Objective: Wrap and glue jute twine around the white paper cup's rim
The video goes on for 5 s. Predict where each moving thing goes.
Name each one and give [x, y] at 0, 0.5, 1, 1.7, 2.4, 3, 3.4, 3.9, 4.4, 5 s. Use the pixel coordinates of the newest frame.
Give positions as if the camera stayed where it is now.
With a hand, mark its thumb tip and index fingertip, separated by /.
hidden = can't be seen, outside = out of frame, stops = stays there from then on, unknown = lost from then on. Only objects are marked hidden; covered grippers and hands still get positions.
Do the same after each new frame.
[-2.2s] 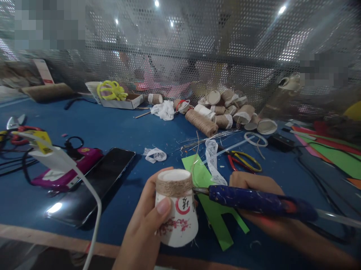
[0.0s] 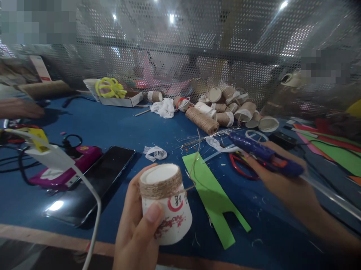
white paper cup with red print: [165, 204] [170, 205] [174, 206] [180, 207] [184, 214] [184, 215] [174, 217] stops
blue hot glue gun: [240, 172] [230, 163] [208, 166] [205, 167] stops
long white lace strip: [228, 160] [241, 149] [232, 149] [232, 149] [232, 149] [232, 149] [232, 149] hidden hidden [238, 151]
jute twine strand: [194, 174] [196, 175] [199, 179] [201, 202] [204, 194] [204, 193] [196, 179] stops
left hand: [159, 193]/[153, 169] [167, 193]/[159, 170] [172, 191]/[164, 171] [182, 191]/[167, 169] [184, 194]/[171, 178] [183, 196]/[173, 178] [178, 205]/[164, 176] [178, 209]/[165, 177] [177, 207]/[164, 176] [174, 206]/[162, 175]

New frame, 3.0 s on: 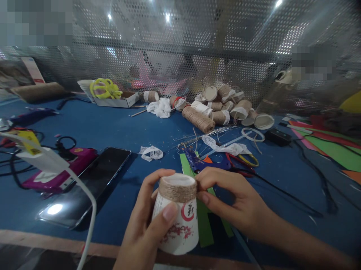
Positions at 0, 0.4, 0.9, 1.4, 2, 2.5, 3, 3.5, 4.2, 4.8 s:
white paper cup with red print: [178, 213] [168, 215] [167, 216] [168, 215] [168, 214] [168, 216] [169, 216] [178, 214] [134, 209] [163, 204]
blue hot glue gun: [199, 163] [199, 163] [199, 163] [199, 163] [199, 163] [199, 163] [199, 163] [215, 153] [243, 141] [224, 181]
long white lace strip: [226, 147] [226, 147] hidden hidden [234, 149] [228, 141] [235, 146] stops
jute twine strand: [198, 191] [190, 178] [189, 176] [190, 176] [189, 176] [190, 175] [191, 182] [203, 181] [171, 159] [187, 159]
left hand: [177, 194]/[168, 177] [171, 203]/[158, 175] [170, 208]/[159, 177] [170, 206]/[159, 175] [167, 205]/[157, 175] [169, 206]/[159, 176] [170, 205]/[160, 177] [176, 195]/[171, 174] [111, 200]/[117, 175] [159, 188]/[151, 167]
right hand: [197, 196]/[200, 205] [212, 166]/[206, 168] [207, 146]/[207, 150] [206, 144]/[209, 148] [215, 133]/[213, 137] [230, 140]/[231, 144] [221, 173]/[204, 160] [223, 166]/[217, 155] [223, 152]/[220, 164] [221, 187]/[210, 174]

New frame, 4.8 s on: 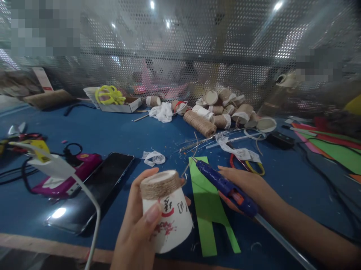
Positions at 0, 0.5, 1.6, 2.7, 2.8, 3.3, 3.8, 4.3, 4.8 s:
white paper cup with red print: [166, 210] [171, 209] [189, 202] [184, 196] [183, 196] [184, 196] [184, 195] [187, 193] [187, 193]
blue hot glue gun: [227, 187] [216, 201] [264, 175] [259, 195] [260, 195] [260, 197] [262, 201] [263, 204] [263, 206]
jute twine strand: [189, 165] [197, 154] [211, 180] [207, 165] stops
left hand: [162, 194]/[154, 173] [173, 194]/[158, 172] [197, 192]/[181, 173] [186, 190]/[161, 160] [186, 189]/[162, 160] [188, 190]/[164, 161] [190, 190]/[164, 160] [198, 192]/[166, 161] [198, 192]/[167, 160]
right hand: [224, 192]/[212, 179] [214, 205]/[204, 191] [232, 179]/[235, 190] [236, 195]/[253, 199] [236, 195]/[254, 200] [236, 197]/[255, 200] [237, 198]/[260, 202] stops

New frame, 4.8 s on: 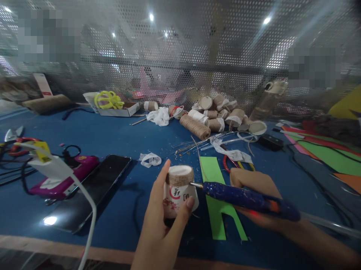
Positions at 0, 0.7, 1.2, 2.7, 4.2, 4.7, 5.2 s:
white paper cup with red print: [180, 191] [180, 196] [177, 198] [186, 204] [191, 210] [191, 210] [187, 204]
blue hot glue gun: [249, 200] [241, 188] [225, 167] [215, 164] stops
jute twine strand: [200, 165] [200, 166] [198, 166] [206, 196] [208, 188] [208, 187] [208, 183]
left hand: [191, 190]/[163, 161] [185, 188]/[163, 163] [176, 185]/[162, 165] [192, 193]/[174, 171] [197, 196]/[180, 177] [194, 196]/[182, 176] [200, 197]/[179, 170]
right hand: [227, 195]/[248, 199] [228, 188]/[245, 193] [230, 174]/[225, 162] [217, 198]/[216, 199] [210, 193]/[214, 200] [209, 194]/[216, 202] [218, 186]/[213, 181]

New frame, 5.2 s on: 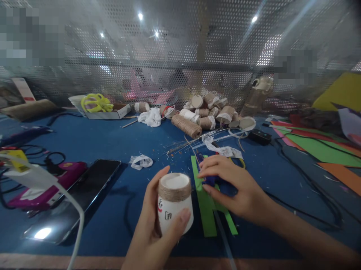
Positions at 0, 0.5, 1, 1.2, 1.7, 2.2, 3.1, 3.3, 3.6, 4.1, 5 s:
white paper cup with red print: [175, 204] [170, 204] [169, 203] [169, 202] [169, 202] [166, 198] [168, 198] [168, 197] [170, 196] [170, 194] [164, 195]
blue hot glue gun: [206, 173] [207, 173] [213, 169] [220, 160] [238, 157] [237, 184] [236, 183] [236, 184] [238, 186] [239, 189] [237, 166]
jute twine strand: [196, 181] [192, 179] [188, 175] [189, 175] [187, 172] [187, 166] [187, 166] [187, 165] [190, 167] [192, 168] [184, 165]
left hand: [187, 197]/[167, 171] [179, 197]/[154, 170] [175, 192]/[157, 170] [173, 192]/[155, 171] [165, 189]/[163, 177] [162, 188]/[157, 172] [164, 187]/[158, 173] [164, 187]/[158, 172] [167, 187]/[158, 173] [174, 187]/[159, 171] [156, 183]/[155, 170]
right hand: [207, 184]/[201, 180] [221, 183]/[209, 173] [223, 178]/[218, 169] [222, 171]/[221, 162] [219, 163]/[220, 168] [216, 188]/[230, 192] [218, 188]/[235, 190] [218, 189]/[235, 190] [219, 190]/[236, 191] [220, 192]/[237, 194] [218, 171]/[225, 175]

